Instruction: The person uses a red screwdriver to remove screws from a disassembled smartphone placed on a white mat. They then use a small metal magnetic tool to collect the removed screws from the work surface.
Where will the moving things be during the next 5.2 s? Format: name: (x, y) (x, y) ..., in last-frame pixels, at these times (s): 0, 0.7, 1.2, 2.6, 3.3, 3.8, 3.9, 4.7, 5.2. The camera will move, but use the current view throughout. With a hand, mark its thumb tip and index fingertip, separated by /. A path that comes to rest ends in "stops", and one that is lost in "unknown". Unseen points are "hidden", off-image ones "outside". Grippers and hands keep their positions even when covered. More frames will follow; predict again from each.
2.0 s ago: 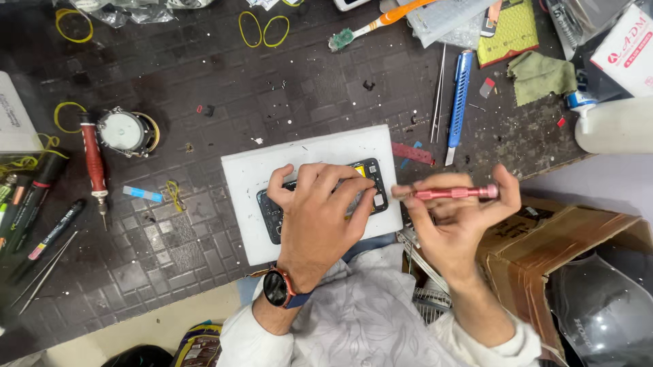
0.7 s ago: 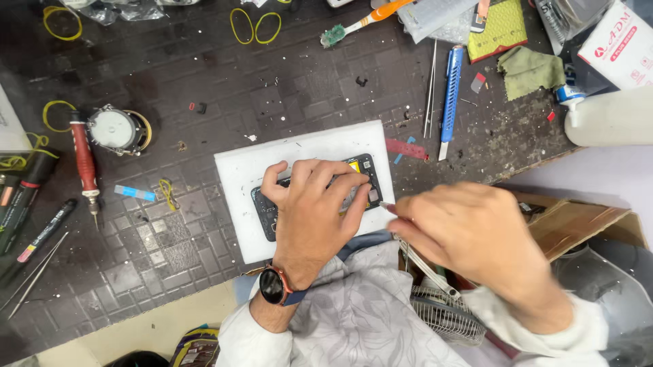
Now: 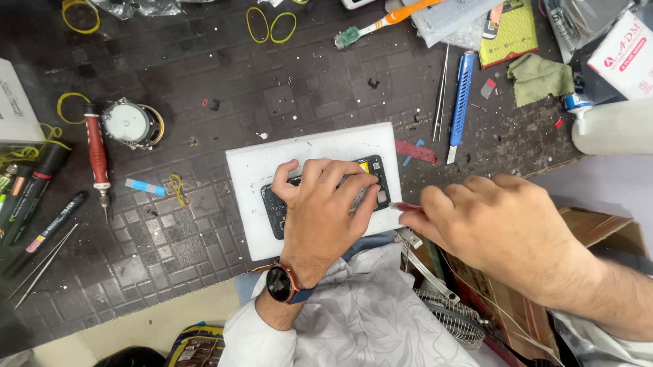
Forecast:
pink-red metal precision screwdriver: (420, 209) (418, 207) (423, 208) (421, 142) (319, 96) (332, 94) (359, 95) (434, 199) (432, 197)
right hand: (418, 223)/(456, 215) (423, 228)/(451, 213) (415, 217)/(454, 216) (397, 147)/(449, 112) (314, 103)/(330, 77) (324, 96)/(347, 71) (356, 99)/(386, 68) (415, 202)/(460, 174) (415, 199)/(458, 171)

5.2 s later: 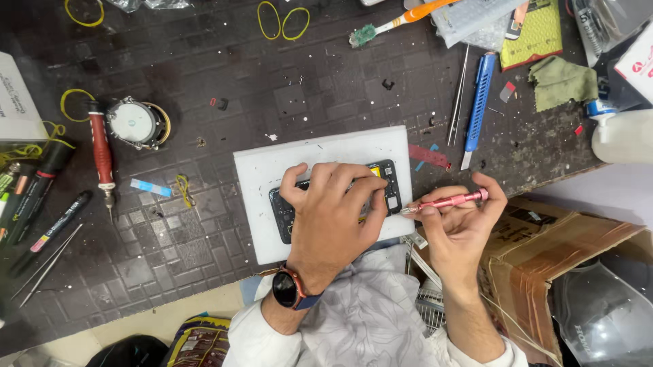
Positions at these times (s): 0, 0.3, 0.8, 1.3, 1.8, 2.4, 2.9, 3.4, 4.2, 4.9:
pink-red metal precision screwdriver: (446, 202) (444, 202) (444, 202) (448, 202) (453, 215) (416, 225) (409, 226) (413, 225) (419, 227) (430, 224)
right hand: (427, 204)/(475, 176) (426, 203)/(472, 173) (427, 202)/(470, 174) (429, 202)/(473, 176) (429, 210)/(485, 194) (421, 251)/(435, 238) (419, 256)/(439, 240) (439, 251)/(430, 234) (432, 251)/(444, 234) (427, 240)/(453, 220)

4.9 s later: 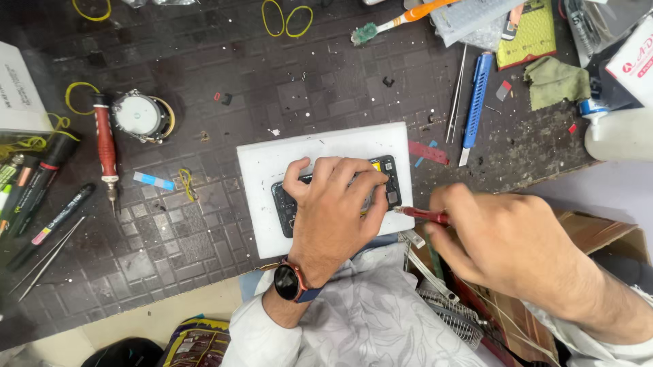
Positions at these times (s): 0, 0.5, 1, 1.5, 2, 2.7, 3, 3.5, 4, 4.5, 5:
pink-red metal precision screwdriver: (431, 216) (427, 215) (427, 215) (413, 221) (412, 230) (310, 56) (297, 58) (391, 44) (445, 148) (442, 159) (443, 161)
left hand: (379, 189)/(381, 183) (379, 190)/(380, 183) (378, 190)/(380, 184) (377, 189)/(378, 184) (377, 190)/(377, 184) (375, 190)/(375, 181) (375, 189)/(373, 183) (373, 189)/(372, 182) (377, 185)/(375, 160) stops
right hand: (428, 232)/(453, 212) (424, 223)/(461, 221) (420, 226)/(449, 213) (393, 226)/(421, 207) (401, 224)/(430, 225) (308, 63)/(322, 25) (296, 63)/(299, 28) (378, 50)/(448, 8) (422, 153)/(489, 129) (412, 163)/(482, 144) (412, 162)/(480, 147)

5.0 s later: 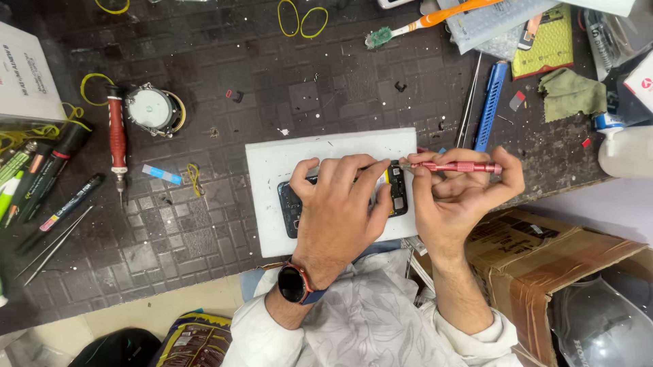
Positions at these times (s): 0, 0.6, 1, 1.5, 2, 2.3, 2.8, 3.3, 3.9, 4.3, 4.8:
pink-red metal precision screwdriver: (452, 167) (452, 172) (442, 183) (433, 181) (424, 165) (423, 169) (418, 167) (413, 168) (348, 60) (332, 67) (363, 51)
right hand: (421, 167)/(491, 155) (421, 168)/(487, 162) (412, 173)/(476, 173) (410, 174)/(411, 160) (415, 176)/(453, 163) (422, 177)/(445, 159) (405, 175)/(436, 160) (402, 173)/(411, 148) (342, 59)/(361, 25) (323, 70)/(335, 41) (351, 45)/(388, 12)

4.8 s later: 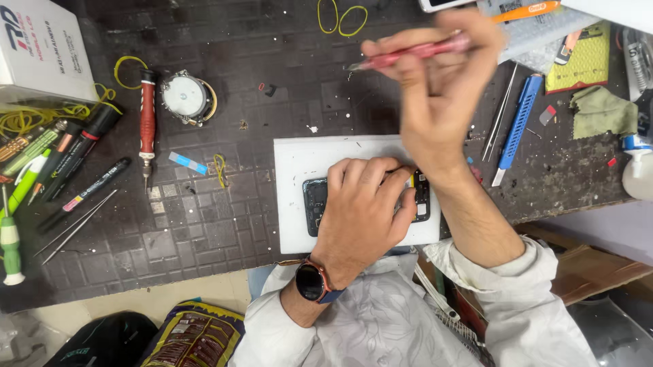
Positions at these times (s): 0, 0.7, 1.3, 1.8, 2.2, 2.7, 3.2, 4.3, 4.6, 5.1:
pink-red metal precision screwdriver: (411, 54) (483, 169) (482, 169) (481, 183) (482, 182) (484, 182) (484, 182) (466, 184) (468, 188) (457, 190)
left hand: (410, 195)/(408, 172) (410, 191)/(412, 165) (411, 190)/(414, 165) (412, 191)/(414, 165) (411, 198)/(423, 175) (413, 200)/(423, 182) (412, 201)/(420, 183) (415, 194)/(421, 177) (415, 198)/(422, 178) (399, 196)/(398, 168)
right hand: (399, 46)/(443, 16) (467, 173)/(516, 148) (462, 170)/(510, 151) (458, 181)/(522, 170) (455, 179)/(520, 167) (462, 175)/(521, 167) (461, 179)/(524, 170) (460, 195)/(490, 186) (469, 201)/(476, 177) (434, 198)/(447, 177)

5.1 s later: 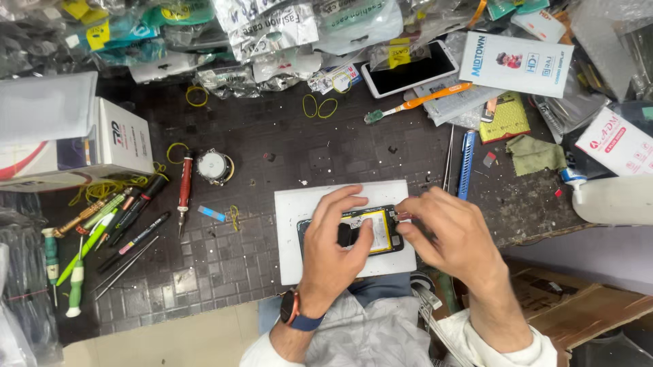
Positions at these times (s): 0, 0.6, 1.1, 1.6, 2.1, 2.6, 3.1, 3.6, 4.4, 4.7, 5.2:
pink-red metal precision screwdriver: (411, 216) (412, 207) (412, 209) (409, 217) (418, 220) (413, 215) (411, 214) (419, 218) (436, 215) stops
left hand: (367, 224)/(362, 202) (311, 227)/(302, 209) (315, 227)/(303, 205) (314, 227)/(303, 205) (315, 227)/(304, 204) (313, 227)/(303, 205) (315, 228)/(303, 205) (313, 211)/(305, 192) (321, 154)/(320, 141) (324, 155)/(322, 145) (322, 145)/(316, 143)
right hand: (397, 225)/(401, 206) (407, 210)/(411, 192) (407, 213)/(421, 199) (405, 221)/(412, 206) (404, 217)/(427, 206) (400, 215)/(423, 201) (409, 213)/(422, 199) (409, 216)/(435, 207) (420, 216)/(463, 204) stops

